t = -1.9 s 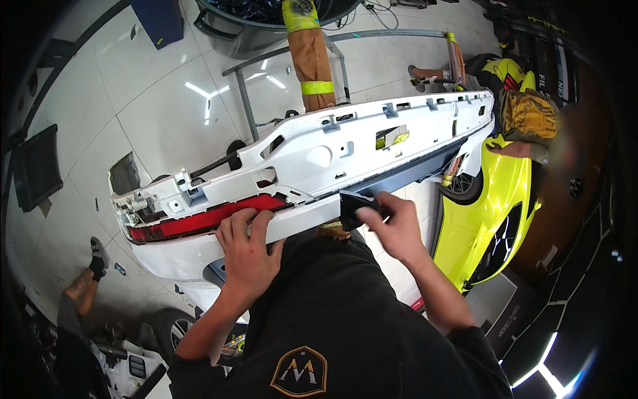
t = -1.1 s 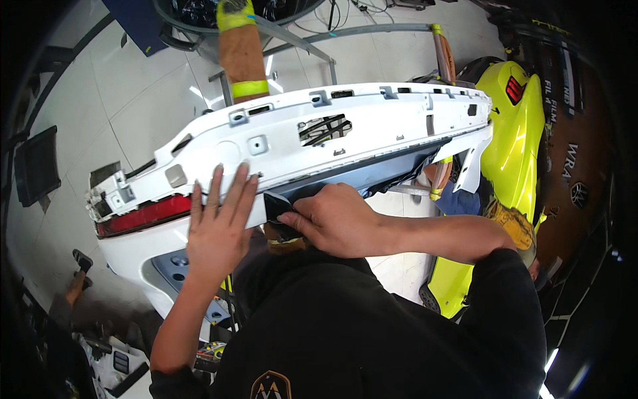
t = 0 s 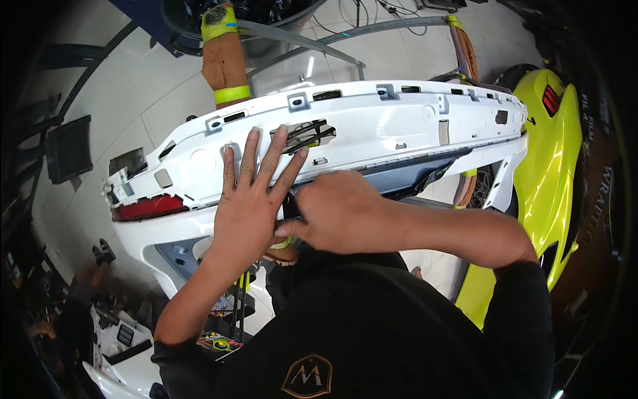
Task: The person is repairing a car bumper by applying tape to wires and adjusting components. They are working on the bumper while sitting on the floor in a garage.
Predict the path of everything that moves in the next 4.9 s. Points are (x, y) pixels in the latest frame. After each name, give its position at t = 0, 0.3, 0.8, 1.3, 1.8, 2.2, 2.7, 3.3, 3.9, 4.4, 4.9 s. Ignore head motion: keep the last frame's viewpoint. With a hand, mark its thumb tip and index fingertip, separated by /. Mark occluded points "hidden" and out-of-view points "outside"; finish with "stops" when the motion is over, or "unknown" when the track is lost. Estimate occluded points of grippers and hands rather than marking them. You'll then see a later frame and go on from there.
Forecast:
black vinyl wrap sheet: (384, 182) (373, 171) (372, 198) (443, 197) (537, 190) (545, 204) (582, 211) (514, 170) (527, 145) (529, 160) (453, 250)
left hand: (285, 215)/(305, 147) (273, 213)/(295, 158) (271, 217)/(286, 170) (266, 210)/(288, 167) (274, 215)/(290, 156) (304, 212)/(318, 144) (499, 149)/(502, 139) (542, 155)/(543, 150) (457, 169)/(459, 143) (462, 167)/(463, 141) (466, 175)/(471, 142)
right hand: (292, 232)/(324, 215) (314, 215)/(333, 215) (400, 205)/(412, 199) (498, 186)/(506, 181) (586, 227)/(586, 226) (575, 244)/(577, 244) (599, 268)/(605, 261) (519, 137)/(517, 137) (541, 129)/(536, 131) (559, 173)/(551, 174) (457, 279)/(451, 283)

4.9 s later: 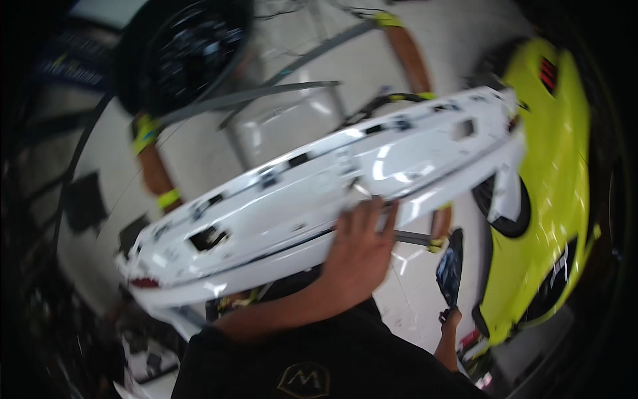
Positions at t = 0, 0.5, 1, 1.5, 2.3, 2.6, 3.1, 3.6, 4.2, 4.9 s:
left hand: (387, 242)/(389, 201) (197, 302)/(189, 296) (162, 317)/(148, 302) (175, 315)/(161, 299) (176, 316)/(166, 302) (173, 316)/(163, 303) (134, 311)/(131, 306) (143, 316)/(136, 306) (127, 299)/(126, 291) (128, 294)/(126, 288)
right hand: (455, 302)/(449, 307) (355, 289)/(364, 294) (199, 303)/(188, 299) (162, 289)/(155, 287) (186, 306)/(169, 291) (178, 309)/(164, 294) (165, 315)/(159, 303) (161, 312)/(156, 307) (169, 317)/(158, 303) (399, 333)/(393, 325)

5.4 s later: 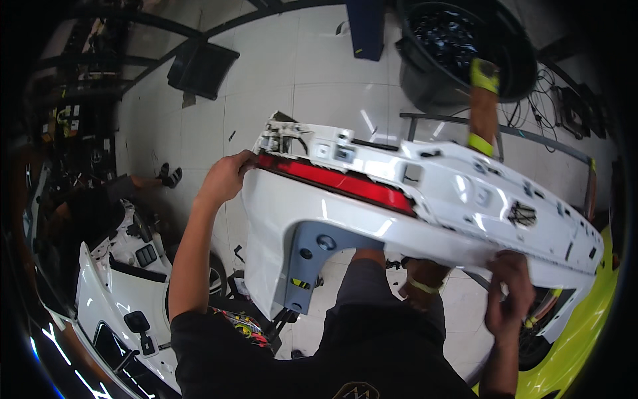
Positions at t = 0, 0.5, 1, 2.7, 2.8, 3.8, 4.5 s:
thin black vinyl strip: (250, 154) (250, 154) (250, 154) hidden hidden (245, 163) (235, 157)
left hand: (246, 166)/(252, 164) (240, 163)/(245, 160) (247, 160)/(254, 158) (252, 154)/(253, 158) (254, 154)/(253, 157) (237, 137)/(237, 134) (241, 146)/(236, 151)
right hand: (497, 279)/(494, 261) (361, 135)/(372, 127) (376, 149)/(381, 137) (380, 155)/(375, 134) stops

